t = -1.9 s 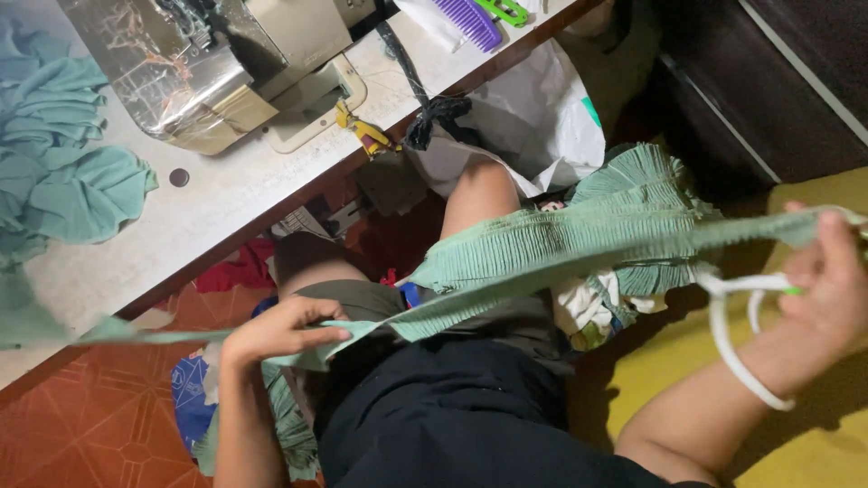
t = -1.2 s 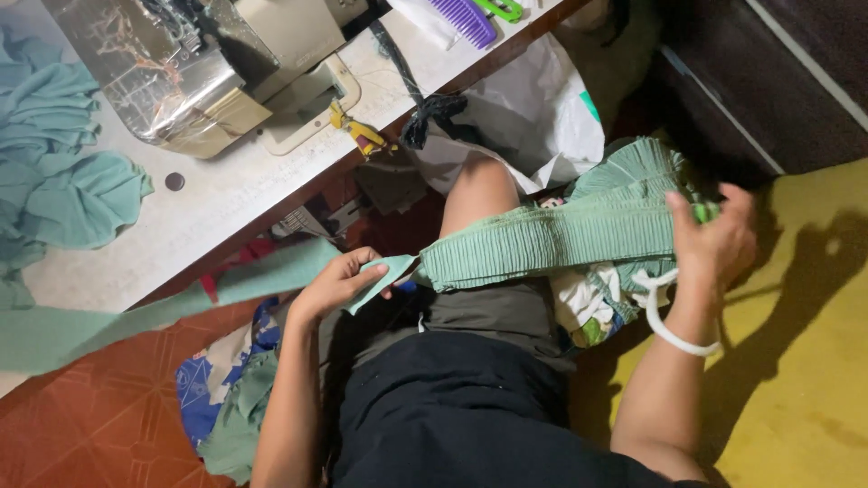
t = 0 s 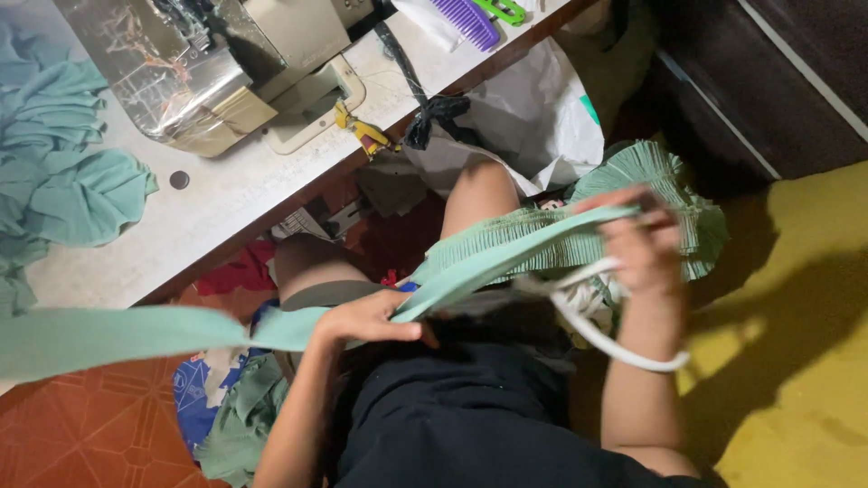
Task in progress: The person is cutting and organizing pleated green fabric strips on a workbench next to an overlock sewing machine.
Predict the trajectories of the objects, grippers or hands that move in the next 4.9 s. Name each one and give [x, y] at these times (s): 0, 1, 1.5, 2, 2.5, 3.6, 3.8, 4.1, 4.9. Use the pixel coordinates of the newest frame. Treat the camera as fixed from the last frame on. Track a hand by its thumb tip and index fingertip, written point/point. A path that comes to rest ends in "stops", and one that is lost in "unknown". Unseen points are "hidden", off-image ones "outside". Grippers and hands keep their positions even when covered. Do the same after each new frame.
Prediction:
green-handled thread snips: [647, 206] [528, 225] [444, 258] [574, 221] [806, 222] [454, 258] [556, 237] [738, 199] [750, 217]
pleated green fabric strip: [441, 287] [573, 238] [573, 238] [573, 238] hidden hidden hidden hidden hidden
pleated green fabric strip: [102, 339] [304, 276] [302, 279] [413, 293] [591, 242] [569, 236] [569, 236] hidden hidden
pleated green fabric strip: hidden [80, 284] [80, 284] [80, 284] [218, 324] [244, 316] [287, 315] [515, 253] [587, 233]
pleated green fabric strip: hidden hidden hidden hidden hidden [29, 316] [29, 316] [134, 321] [331, 300]
left hand: [421, 334]/[432, 325] [416, 265]/[407, 262] [413, 265]/[406, 268] [423, 323]/[423, 306] [349, 286]/[334, 307] [396, 278]/[399, 304] [428, 311]/[451, 302] [351, 335]/[375, 318] [343, 270]/[332, 286]
right hand: [609, 220]/[608, 215] [522, 233]/[527, 212] [442, 266]/[441, 247] [540, 222]/[541, 229] [781, 206]/[789, 212] [442, 275]/[443, 241] [433, 303]/[427, 273] [693, 194]/[705, 197] [721, 212]/[743, 217]

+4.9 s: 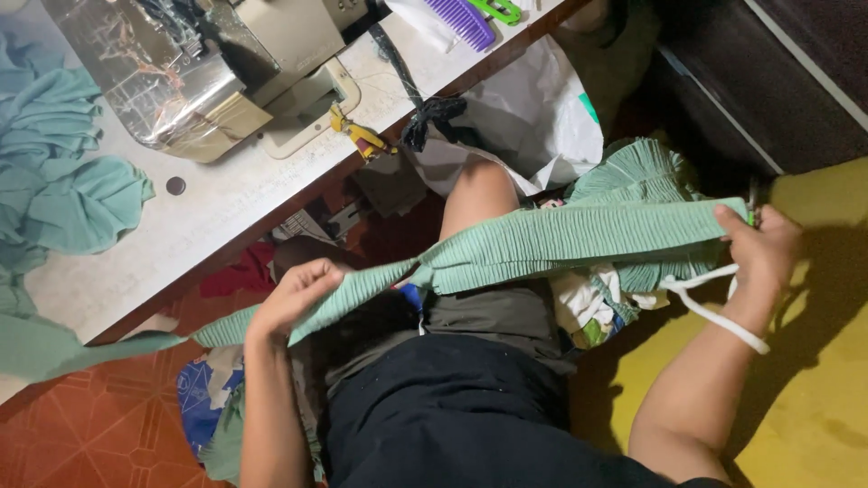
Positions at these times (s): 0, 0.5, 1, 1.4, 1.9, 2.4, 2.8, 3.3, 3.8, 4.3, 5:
green-handled thread snips: [750, 214] [745, 210] [735, 214] [552, 227] [448, 268] [631, 224] [819, 219] [763, 217] [723, 209] [654, 204] [457, 257]
pleated green fabric strip: [583, 233] [584, 245] [577, 240] [525, 241] [525, 241] [525, 241] [525, 241] [525, 241] hidden hidden hidden
pleated green fabric strip: [325, 305] [331, 301] [331, 314] [326, 321] [322, 331] [407, 312] [606, 255] [585, 272] [572, 240] [564, 238] [564, 238]
pleated green fabric strip: [54, 352] [54, 352] [54, 352] [54, 352] [54, 352] [59, 337] [315, 334] [280, 332] [260, 302] [281, 325] [285, 321]
left hand: [339, 274]/[328, 290] [343, 259]/[336, 276] [358, 272]/[365, 275] [369, 272]/[369, 278] [370, 279]/[372, 284] [386, 334]/[369, 325] [344, 308]/[330, 319] [299, 290]/[302, 292] [366, 313]/[369, 288] [372, 275]/[370, 283] [379, 279]/[383, 279]
right hand: [720, 210]/[743, 214] [718, 206]/[734, 227] [706, 209]/[742, 210] [539, 232]/[542, 206] [450, 280]/[448, 261] [595, 239]/[595, 232] [776, 212]/[776, 219] [728, 223]/[735, 223] [695, 211]/[721, 203] [613, 208]/[649, 182] [439, 280]/[441, 242]

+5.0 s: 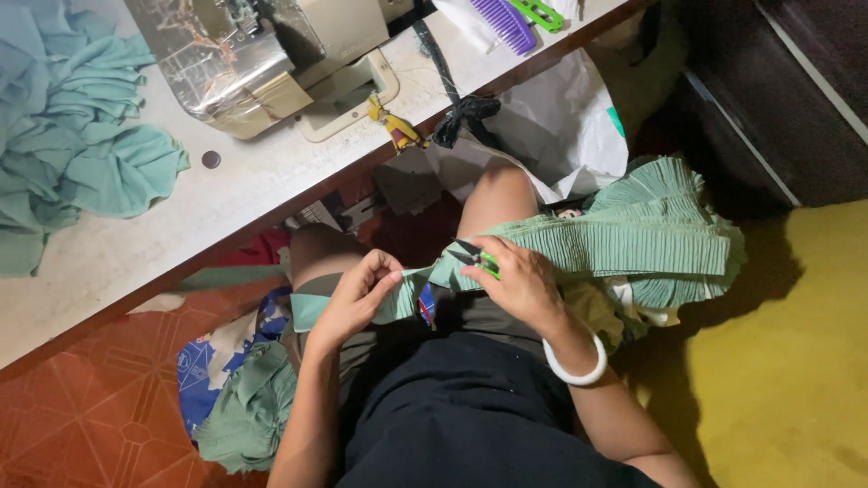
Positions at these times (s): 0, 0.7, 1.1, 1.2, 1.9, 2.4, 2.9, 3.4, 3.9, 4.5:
green-handled thread snips: [479, 259] [860, 276] [730, 236] [736, 236] [475, 267] [483, 265] [820, 234] [763, 236] [523, 255] [483, 255]
pleated green fabric strip: [312, 305] [625, 290] [581, 257] [583, 256] [589, 238] [589, 238] [589, 238] hidden hidden hidden
pleated green fabric strip: hidden [343, 316] [363, 272] [364, 281] [316, 291] [322, 292] [571, 276] [590, 253] [598, 244] [598, 244]
left hand: [400, 274]/[404, 275] [337, 302]/[312, 313] [367, 257]/[356, 273] [376, 265]/[366, 282] [394, 272]/[399, 281] [413, 283]/[426, 287] [366, 313]/[359, 322] [393, 257]/[372, 274] [399, 261]/[399, 274] [400, 267]/[402, 283]
right hand: [459, 280]/[464, 243] [813, 257]/[838, 263] [709, 235]/[734, 236] [714, 231]/[744, 227] [471, 281]/[475, 261] [463, 287]/[467, 237] [772, 226]/[785, 227] [732, 238]/[760, 241] [511, 262]/[516, 242] [473, 271]/[483, 249]

